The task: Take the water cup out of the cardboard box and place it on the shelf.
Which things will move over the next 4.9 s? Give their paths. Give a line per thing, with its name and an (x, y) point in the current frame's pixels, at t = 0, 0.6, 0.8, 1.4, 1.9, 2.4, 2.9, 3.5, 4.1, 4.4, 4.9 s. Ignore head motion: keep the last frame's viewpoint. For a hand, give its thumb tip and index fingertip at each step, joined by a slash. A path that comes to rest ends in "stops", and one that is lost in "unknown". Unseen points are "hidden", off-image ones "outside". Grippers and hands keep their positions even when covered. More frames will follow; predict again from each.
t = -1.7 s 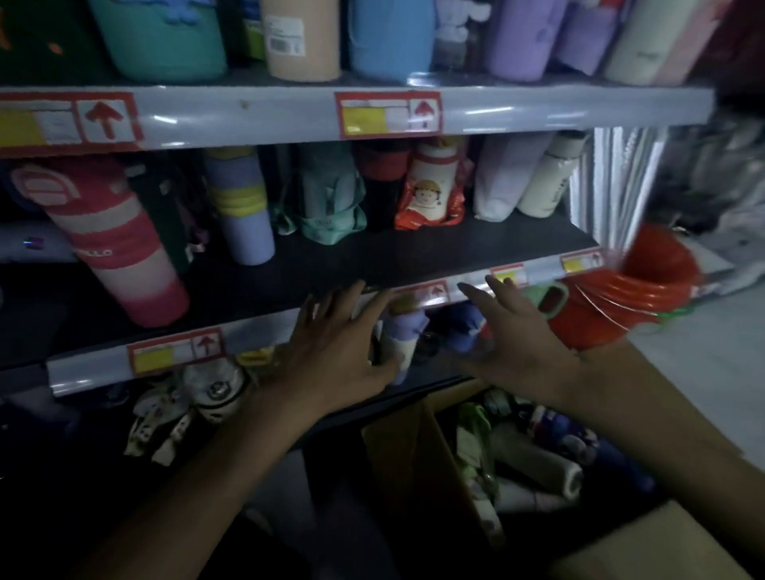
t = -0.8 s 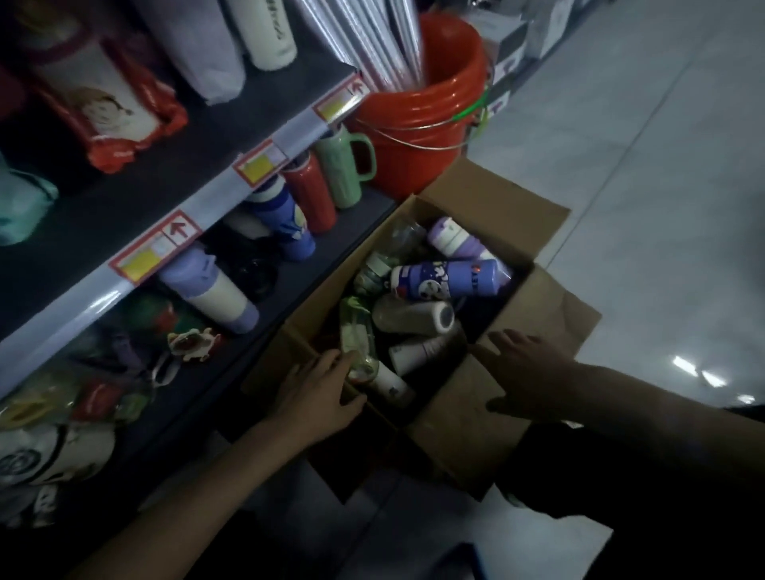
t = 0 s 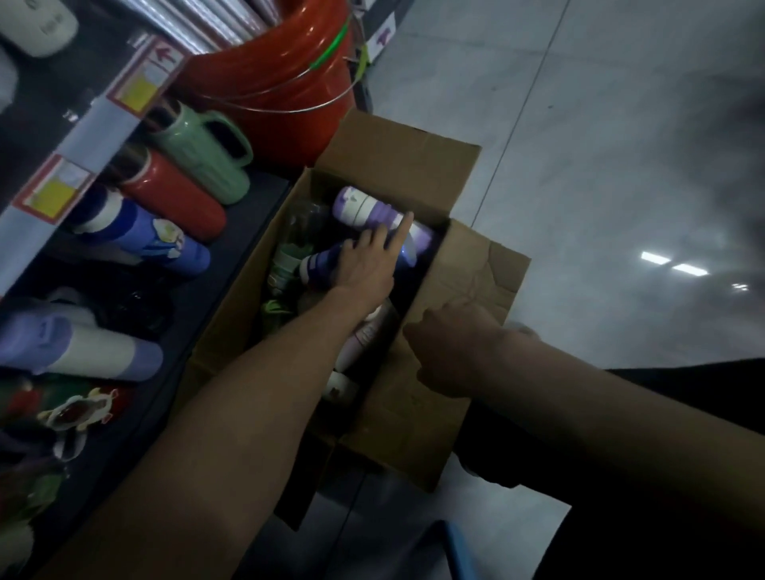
blue Mickey Mouse bottle: (353, 261) (332, 253) (277, 255) (107, 397) (136, 407) (134, 409) (121, 388) outside outside outside outside
left hand: (386, 282)/(402, 215) (333, 282)/(333, 227) (279, 283)/(249, 221) outside outside outside/(77, 467) outside/(20, 442) outside outside outside outside
right hand: (419, 360)/(414, 336) (360, 361)/(361, 335) (334, 374)/(335, 335) (182, 425)/(179, 295) (87, 368)/(157, 314) (85, 352)/(120, 287) (121, 342)/(74, 363) outside outside outside outside

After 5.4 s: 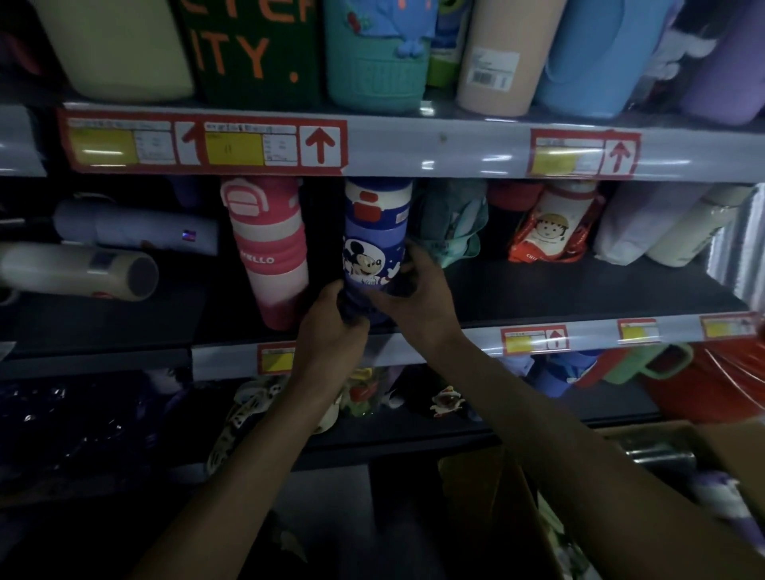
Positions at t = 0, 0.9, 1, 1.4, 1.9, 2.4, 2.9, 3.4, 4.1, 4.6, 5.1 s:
blue Mickey Mouse bottle: (373, 249) (348, 255) stops
cream tumbler with handle: (647, 547) (647, 547) (647, 547) (647, 547) (647, 547) (645, 543) (644, 546) (667, 492) (707, 425) (713, 431) (660, 434)
left hand: (355, 316)/(355, 280) (543, 437)/(518, 362) (579, 460)/(559, 382) (658, 576)/(648, 500) outside/(670, 557) outside/(716, 563) outside/(689, 544) (710, 483)/(658, 440) (674, 405)/(685, 409) (676, 420)/(692, 456) (623, 472)/(631, 439)
right hand: (361, 289)/(387, 246) (617, 446)/(611, 352) (671, 489)/(660, 382) outside outside outside outside outside outside/(725, 455) outside/(735, 427) (687, 509)/(717, 438)

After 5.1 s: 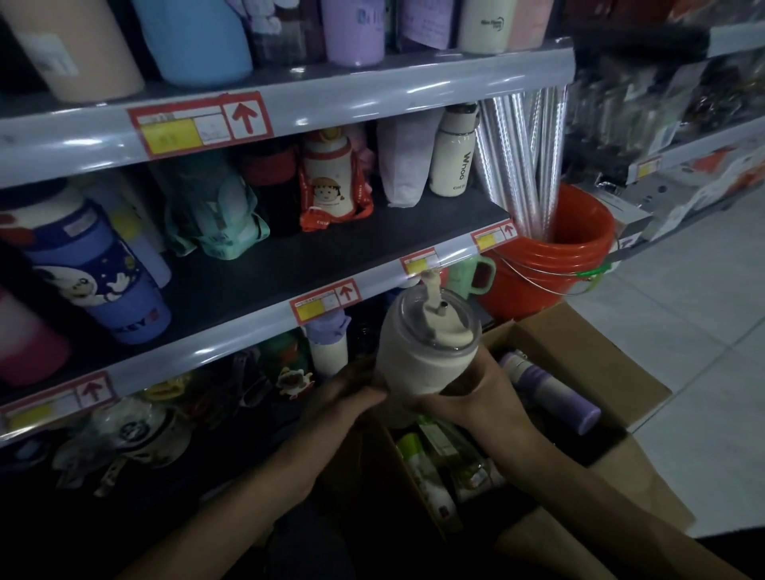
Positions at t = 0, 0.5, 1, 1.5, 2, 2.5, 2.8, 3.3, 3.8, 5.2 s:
cream tumbler with handle: (424, 347) (344, 306) (240, 237) (229, 235) (226, 237) (219, 236) (207, 250) stops
clear bottle with light green lid: (452, 454) (452, 454) (452, 454) (452, 454) (452, 454) (452, 454) (452, 454) (452, 454) (452, 454) (457, 428)
left hand: (382, 393)/(388, 362) (296, 355)/(294, 346) (210, 297)/(199, 289) (205, 288)/(196, 261) (213, 304)/(199, 266) (218, 306)/(197, 268) (264, 329)/(239, 276) (408, 385)/(395, 322) (436, 471)/(441, 418) (456, 465)/(490, 441)
right hand: (410, 406)/(430, 338) (309, 367)/(332, 297) (207, 288)/(230, 232) (173, 262)/(213, 221) (188, 269)/(227, 223) (252, 302)/(269, 244) (303, 336)/(318, 263) (458, 419)/(465, 323) (538, 503)/(521, 449) (569, 525)/(556, 504)

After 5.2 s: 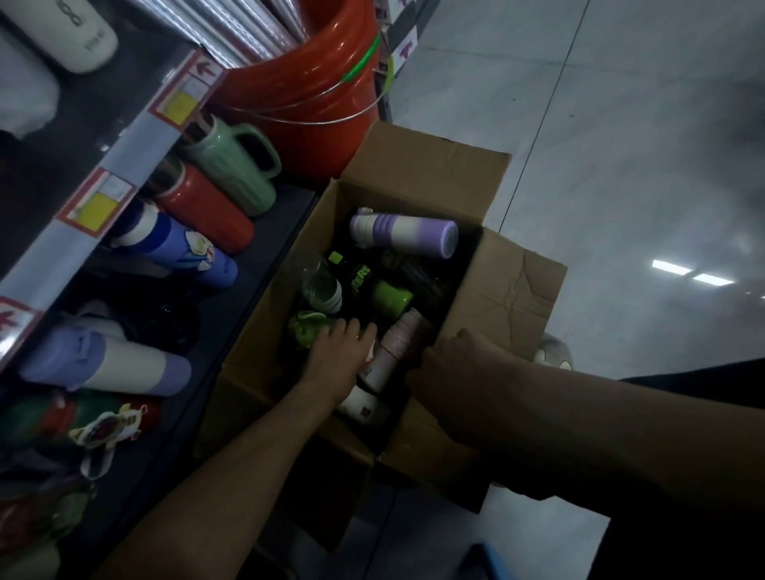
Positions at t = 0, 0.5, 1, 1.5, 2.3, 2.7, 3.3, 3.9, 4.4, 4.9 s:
clear bottle with light green lid: (329, 338) (291, 335) (161, 375) (218, 350) (231, 374) (211, 331) (99, 347) outside outside outside
left hand: (346, 373)/(367, 328) (312, 366)/(283, 305) (73, 434)/outside (97, 446)/(52, 379) (167, 460)/(216, 409) (202, 433)/(152, 378) outside/(21, 390) outside outside outside

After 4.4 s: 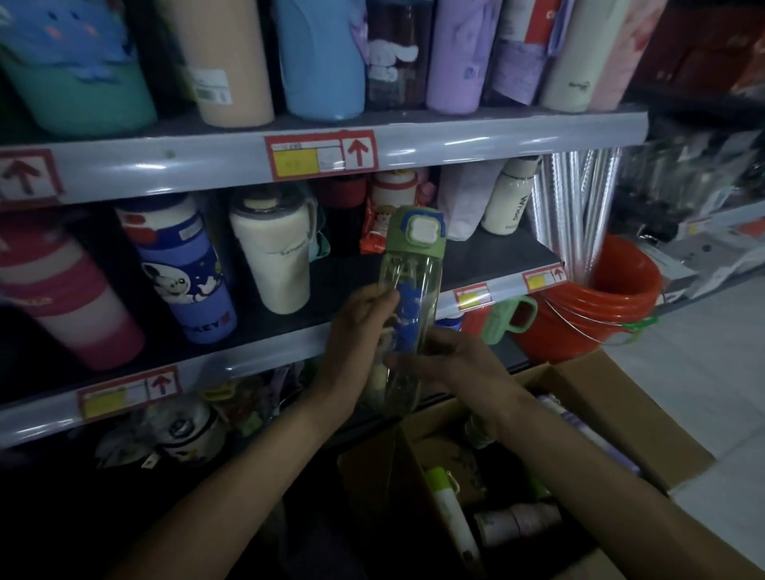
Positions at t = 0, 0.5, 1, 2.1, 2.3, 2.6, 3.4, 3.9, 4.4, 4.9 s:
clear bottle with light green lid: (405, 311) (377, 239) (373, 231) (359, 231) stops
white bottle with green lid: (453, 514) (453, 514) (453, 514) (453, 514) (453, 514) (453, 514) (453, 514) (453, 514) (458, 536) (459, 518)
left hand: (397, 291)/(402, 289) (365, 276)/(368, 260) (368, 273)/(362, 244) (365, 283)/(354, 245) (385, 294)/(355, 252) (423, 321)/(402, 279) (476, 494)/(486, 430) (459, 487)/(483, 466) (453, 508)/(461, 499) (449, 496)/(459, 485)
right hand: (394, 362)/(394, 346) (355, 278)/(366, 266) (350, 265)/(368, 243) (380, 274)/(395, 240) (400, 290)/(410, 251) (459, 347)/(469, 293) (579, 531)/(566, 473) (610, 562)/(588, 524) (604, 569)/(587, 530) (592, 562)/(570, 535)

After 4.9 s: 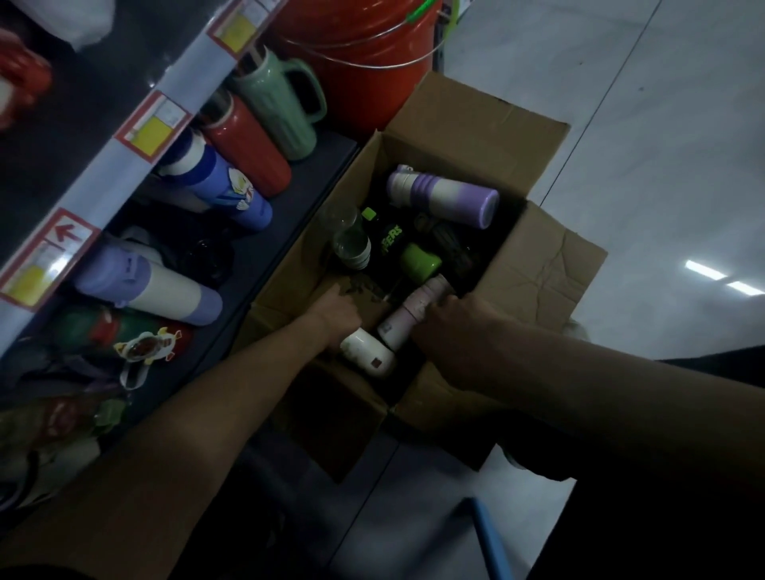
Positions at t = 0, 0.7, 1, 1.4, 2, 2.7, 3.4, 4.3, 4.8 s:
white bottle with green lid: (359, 347) (268, 323) (223, 347) (260, 350) (248, 307) (65, 258) outside outside outside
left hand: (335, 340)/(345, 321) (270, 355)/(261, 310) (220, 362)/(221, 325) (213, 351)/(237, 319) (115, 245)/(129, 246) outside outside outside outside
right hand: (432, 341)/(416, 324) (313, 349)/(310, 291) (286, 378)/(264, 285) (296, 364)/(281, 302) (238, 352)/(253, 281) (48, 315)/(68, 233) outside outside outside

